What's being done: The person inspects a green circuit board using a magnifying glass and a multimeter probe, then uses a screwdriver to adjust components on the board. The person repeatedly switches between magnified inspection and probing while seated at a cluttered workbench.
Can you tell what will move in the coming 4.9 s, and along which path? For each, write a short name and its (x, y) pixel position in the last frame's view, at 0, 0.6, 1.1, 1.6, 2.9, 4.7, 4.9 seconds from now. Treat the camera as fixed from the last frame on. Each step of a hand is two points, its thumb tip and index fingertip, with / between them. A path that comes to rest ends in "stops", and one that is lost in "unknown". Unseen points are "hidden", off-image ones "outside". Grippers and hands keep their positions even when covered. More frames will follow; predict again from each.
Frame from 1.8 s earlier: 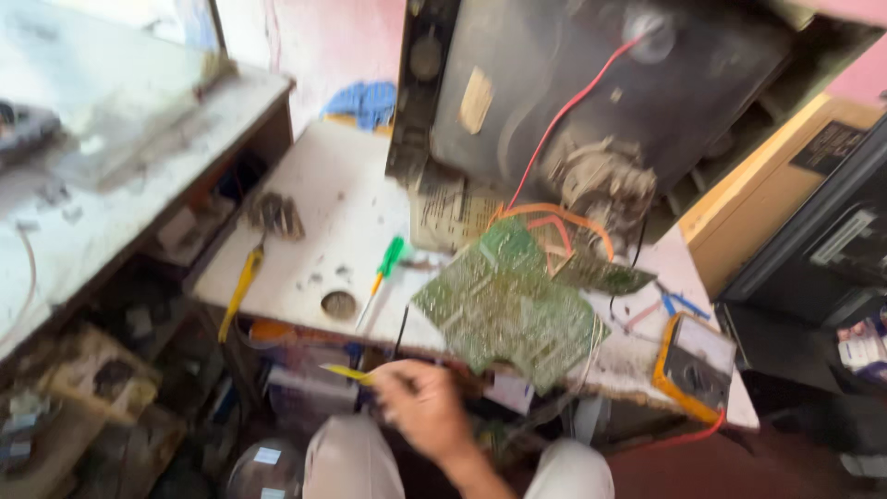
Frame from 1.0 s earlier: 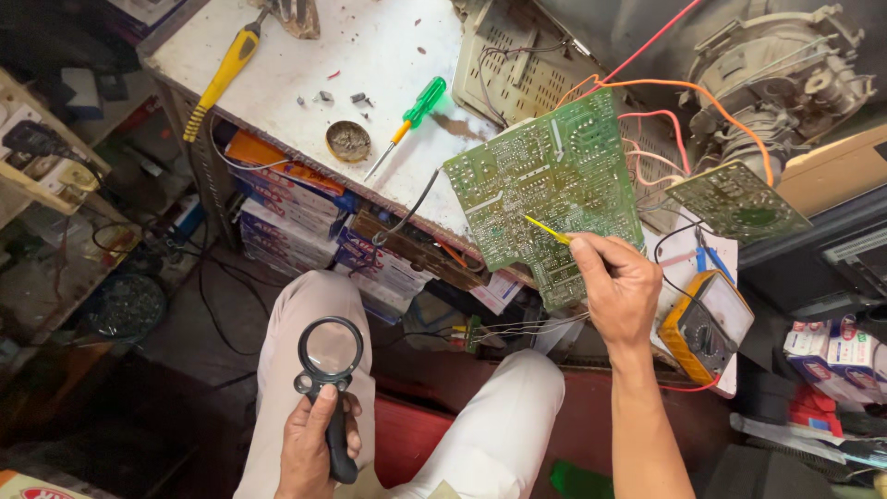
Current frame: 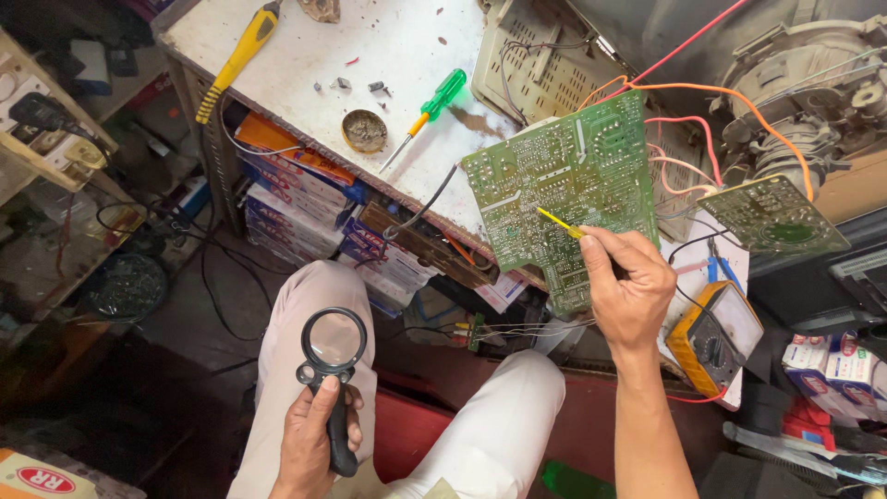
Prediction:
black magnifying glass: (331, 371) (329, 371) hidden hidden (290, 373) (378, 344) (373, 343)
small yellow screwdriver: (565, 226) (403, 37) (400, 53) stops
yellow soldering iron: (256, 33) (256, 33) (257, 23) (307, 143) outside (616, 352) (572, 320)
left hand: (327, 379)/(345, 397) (332, 356)/(354, 373) unknown
right hand: (585, 239)/(590, 224) (401, 71)/(403, 65) (240, 130)/(223, 65) (259, 158)/(292, 155) outside (625, 353)/(596, 359) (600, 343)/(590, 317)

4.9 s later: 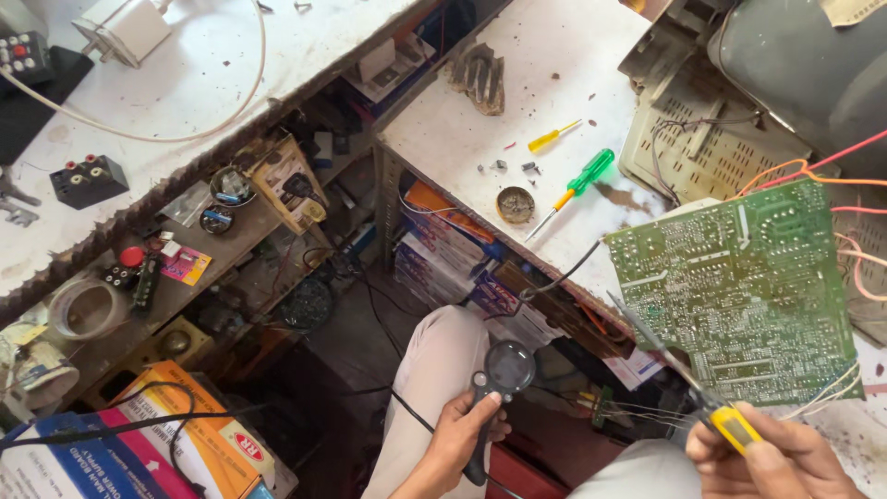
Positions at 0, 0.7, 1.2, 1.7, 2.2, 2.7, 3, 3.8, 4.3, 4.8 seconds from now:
black magnifying glass: (495, 394) (484, 389) (463, 397) (446, 397) (453, 395) (431, 383) (415, 368) stops
yellow soldering iron: (723, 419) (849, 447) outside outside outside outside outside outside (878, 488) (884, 489)
left hand: (494, 394)/(499, 406) (482, 394)/(491, 405) (463, 413)/(471, 424) (446, 412)/(454, 408) (455, 402)/(467, 400) (440, 388)/(447, 384) (432, 365)/(435, 342) (428, 376)/(437, 379) (426, 379)/(434, 376) (423, 381)/(432, 377)
right hand: (762, 455)/(748, 420) outside/(872, 458) outside outside outside outside outside outside (880, 483)/(882, 481) outside

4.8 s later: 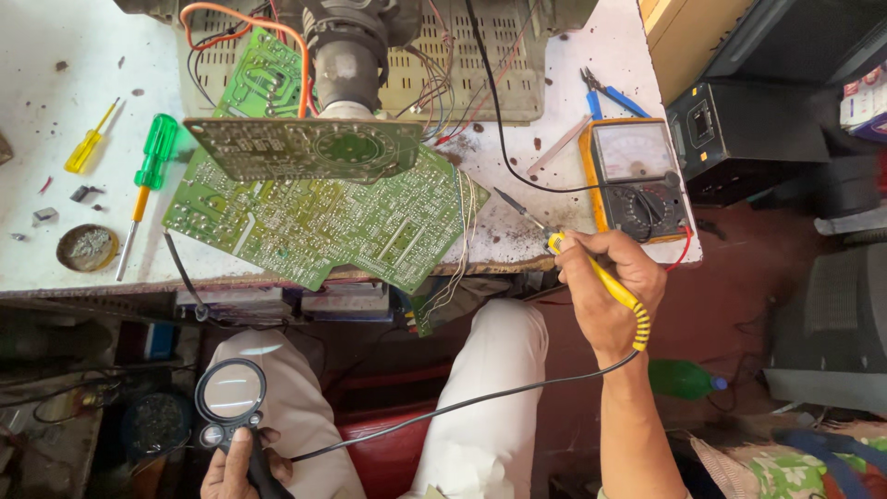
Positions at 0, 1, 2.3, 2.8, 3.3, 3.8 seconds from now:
black magnifying glass: (234, 423) (235, 424) (304, 328) (304, 286) (297, 284) (296, 284)
yellow soldering iron: (567, 249) (568, 244) (582, 255) (498, 179) (481, 171) (477, 169)
left hand: (241, 432)/(255, 419) (242, 431)/(255, 419) (305, 352)/(317, 355) (311, 313)/(326, 308) stops
right hand: (568, 241)/(568, 241) (571, 233)/(568, 239) (603, 258)/(592, 270) (488, 170)/(487, 184) (463, 164)/(464, 177) (456, 162)/(459, 176)

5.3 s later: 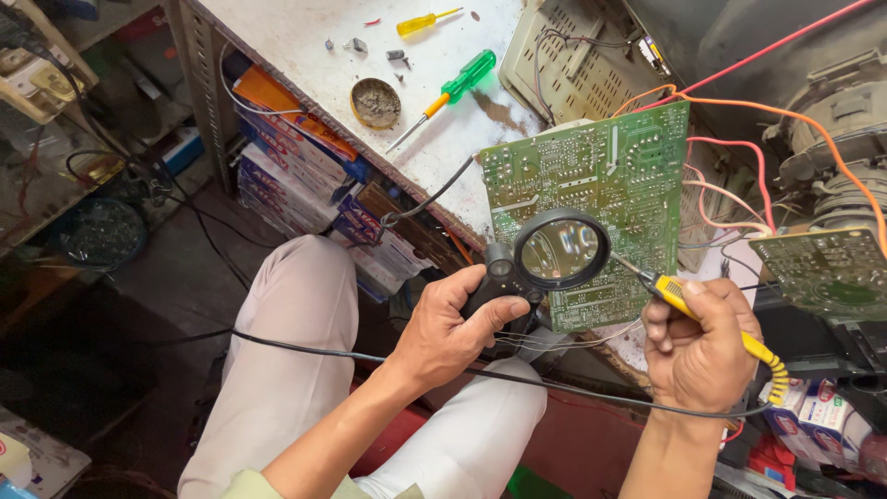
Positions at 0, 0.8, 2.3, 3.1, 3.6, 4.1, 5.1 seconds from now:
black magnifying glass: (521, 274) (465, 276) (238, 357) (288, 359) (290, 360) (290, 354) (279, 346)
yellow soldering iron: (672, 291) (639, 353) outside stops
orange toothbrush: hidden hidden hidden (549, 257) (540, 256) (512, 271) (407, 359)
left hand: (521, 305)/(517, 302) (463, 302)/(464, 299) (219, 363)/(250, 382) (277, 365)/(300, 391) (278, 363)/(302, 389) (278, 359)/(301, 385) (273, 348)/(294, 359)
right hand: (699, 288)/(689, 296) (663, 355)/(657, 347) (446, 232)/(457, 221) (554, 278)/(562, 273) (556, 273)/(558, 276) (522, 281)/(524, 291) (413, 366)/(414, 360)

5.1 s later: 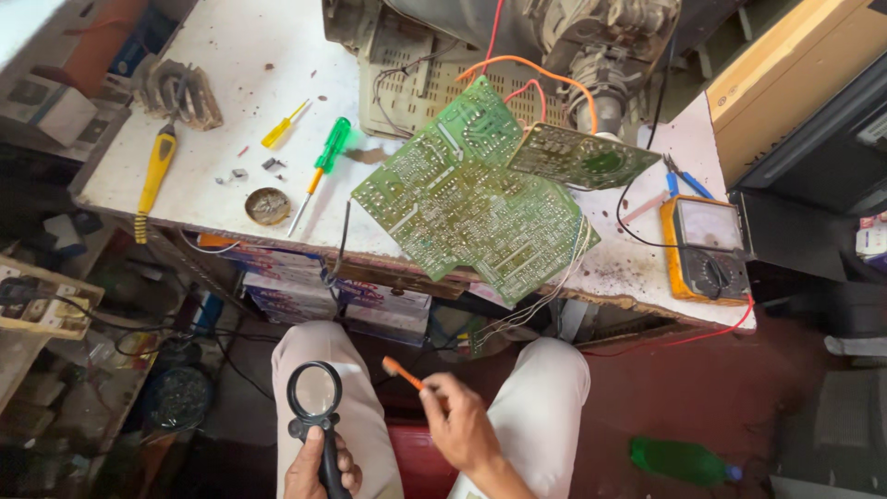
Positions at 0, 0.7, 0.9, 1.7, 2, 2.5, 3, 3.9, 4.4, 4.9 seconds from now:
black magnifying glass: (319, 423) (402, 387) (450, 352) (517, 315) (515, 312) (513, 310) (500, 309) (499, 310) (491, 316) (490, 318)
left hand: (314, 426)/(337, 427) (404, 401)/(405, 408) (456, 364)/(454, 364) (528, 331)/(522, 326) (527, 330)/(521, 324) (524, 329)/(519, 320) (513, 329)/(507, 323) (510, 329)/(506, 321) (502, 334)/(500, 330) (501, 336)/(498, 332)
right hand: (425, 388)/(427, 383) (417, 402)/(421, 401) (428, 407)/(430, 392) (426, 414)/(445, 378) (424, 415)/(441, 380) (425, 414)/(442, 378) (427, 413)/(443, 381) (427, 413)/(441, 385) (428, 416)/(441, 391) (429, 415)/(440, 393)

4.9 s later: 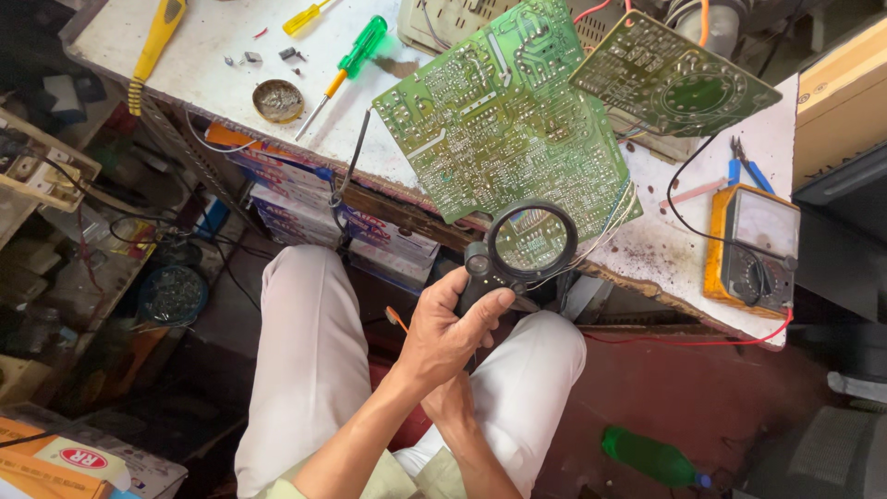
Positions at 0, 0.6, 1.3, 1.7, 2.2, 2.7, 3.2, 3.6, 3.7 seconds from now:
orange toothbrush: (407, 331) (409, 332) (410, 335) (451, 313) (534, 267) (552, 260) (533, 272) (540, 262) (573, 244)
right hand: (414, 362)/(430, 343) (417, 362)/(426, 350) (421, 360)/(422, 358) (510, 336)/(507, 330) (541, 273)/(546, 269) (551, 259)/(558, 265) (538, 279)/(542, 262) (547, 275)/(548, 258) (555, 266)/(560, 269)

